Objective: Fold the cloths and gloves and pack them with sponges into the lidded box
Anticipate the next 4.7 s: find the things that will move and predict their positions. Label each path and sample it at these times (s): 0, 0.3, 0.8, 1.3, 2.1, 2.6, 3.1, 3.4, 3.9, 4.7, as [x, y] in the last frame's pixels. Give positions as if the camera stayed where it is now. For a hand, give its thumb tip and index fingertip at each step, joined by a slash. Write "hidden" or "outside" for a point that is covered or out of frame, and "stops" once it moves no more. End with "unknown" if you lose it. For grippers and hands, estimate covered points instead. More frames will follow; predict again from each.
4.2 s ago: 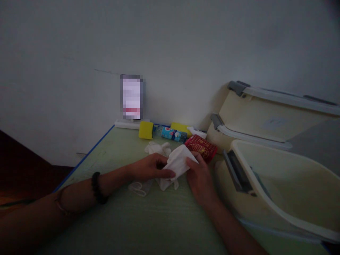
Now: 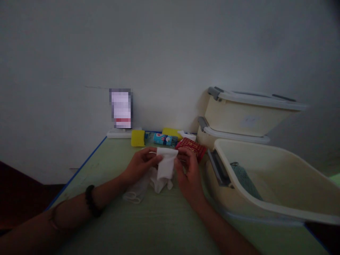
left hand: [162, 158]/[161, 154] [162, 158]/[160, 155] [163, 166]/[166, 158] [164, 167]/[165, 165] [163, 162]/[165, 165] [164, 163]/[165, 164] [162, 159]/[158, 161] [157, 152]/[156, 155] [161, 158]/[157, 150] [161, 157]/[158, 154]
right hand: [179, 161]/[178, 151] [177, 163]/[171, 156] [175, 163]/[174, 160] [174, 162]/[174, 157] [173, 163]/[173, 162] [173, 162]/[173, 162] [166, 167]/[163, 168] [176, 158]/[171, 161] [183, 153]/[176, 153] [175, 162]/[179, 153]

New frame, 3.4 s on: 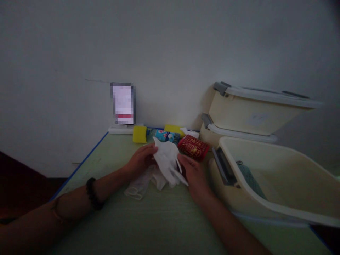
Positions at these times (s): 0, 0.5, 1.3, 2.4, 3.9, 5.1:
white disposable glove: [168, 159] [172, 162] [171, 164] [171, 153] [166, 162] [168, 159]
left hand: [159, 149]/[158, 151] [163, 155]/[160, 147] [164, 153]/[161, 151] [161, 150]/[161, 148] [161, 159]/[159, 159] [162, 160]/[167, 155]
right hand: [179, 155]/[174, 158] [186, 150]/[179, 150] [178, 159]/[182, 150] [183, 154]/[182, 154] [169, 162]/[174, 170] [173, 163]/[177, 165]

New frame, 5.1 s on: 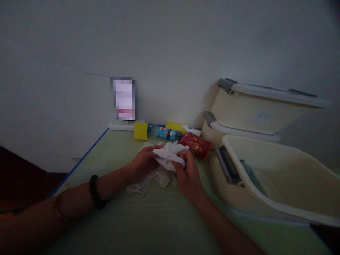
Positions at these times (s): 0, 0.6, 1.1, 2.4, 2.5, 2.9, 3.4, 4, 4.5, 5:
white disposable glove: [170, 156] [164, 165] [167, 154] [167, 154] [167, 154] [165, 156] [167, 161] [171, 159] [171, 155] [161, 161]
left hand: [164, 157]/[168, 152] [166, 152]/[169, 159] [166, 156]/[163, 151] [164, 149]/[164, 148] [164, 149]/[163, 149] [167, 160]/[160, 156] [166, 162]/[166, 162] [164, 159]/[167, 154] [167, 155]/[159, 150] [165, 157]/[162, 160]
right hand: [175, 160]/[179, 162] [172, 159]/[169, 160] [172, 167]/[168, 160] [181, 157]/[176, 150] [181, 156]/[176, 151] [165, 168]/[170, 161] [175, 160]/[172, 155] [173, 163]/[178, 160] [175, 158]/[175, 149] [160, 179]/[157, 161]

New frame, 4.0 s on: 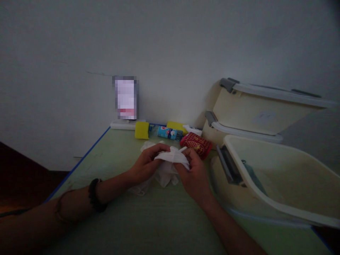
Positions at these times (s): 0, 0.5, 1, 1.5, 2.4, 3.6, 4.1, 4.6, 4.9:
white disposable glove: [172, 158] [172, 154] [162, 160] [166, 161] [176, 156] [174, 149] [174, 146] stops
left hand: [165, 159]/[168, 153] [168, 154]/[160, 150] [166, 156]/[163, 159] [166, 161]/[161, 161] [169, 161]/[167, 157] [163, 149]/[157, 151] [157, 141]/[153, 141] [153, 141]/[161, 142] [169, 155]/[158, 131]
right hand: [174, 163]/[179, 159] [176, 158]/[176, 148] [161, 178]/[159, 160] [166, 171]/[166, 160] [190, 150]/[189, 149] [190, 148]/[187, 149] [193, 148]/[191, 148] [185, 155]/[192, 143] [187, 153]/[187, 143]

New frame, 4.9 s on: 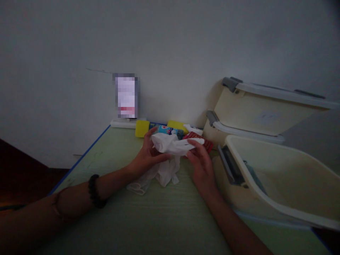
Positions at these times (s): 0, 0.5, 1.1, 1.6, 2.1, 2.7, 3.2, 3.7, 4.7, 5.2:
white disposable glove: [173, 145] [173, 153] [174, 161] [180, 159] [178, 155] [176, 159] [174, 150] [175, 176] [183, 156] [184, 151]
left hand: [169, 155]/[158, 130] [160, 140]/[157, 138] [166, 148]/[163, 139] [165, 147]/[163, 148] [164, 145]/[162, 143] [164, 144]/[165, 145] [164, 146]/[161, 130] [169, 154]/[171, 154] [172, 165]/[175, 154] [155, 146]/[156, 143]
right hand: [188, 153]/[188, 143] [190, 156]/[192, 142] [182, 157]/[180, 161] [192, 152]/[191, 160] [198, 147]/[193, 153] [186, 152]/[185, 149] [183, 154]/[183, 143] unknown

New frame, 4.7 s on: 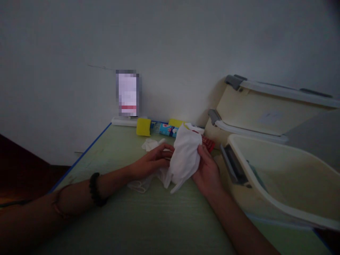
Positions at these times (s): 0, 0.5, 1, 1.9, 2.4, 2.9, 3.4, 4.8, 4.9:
white disposable glove: [185, 154] [186, 150] [183, 153] [173, 159] [170, 160] [176, 157] [165, 156] [166, 167] [170, 163]
left hand: [173, 163]/[176, 153] [157, 144]/[158, 142] [173, 162]/[175, 154] [166, 144]/[167, 140] [155, 133]/[172, 142] [165, 142]/[173, 141] [157, 137]/[164, 139] [170, 150]/[171, 152] [171, 152]/[171, 151]
right hand: [199, 144]/[196, 137] [207, 145]/[203, 138] [202, 146]/[198, 137] [175, 163]/[177, 151] [183, 157]/[181, 147] [211, 145]/[189, 142] [189, 153]/[189, 149] [177, 159]/[178, 154] [183, 155]/[185, 155]

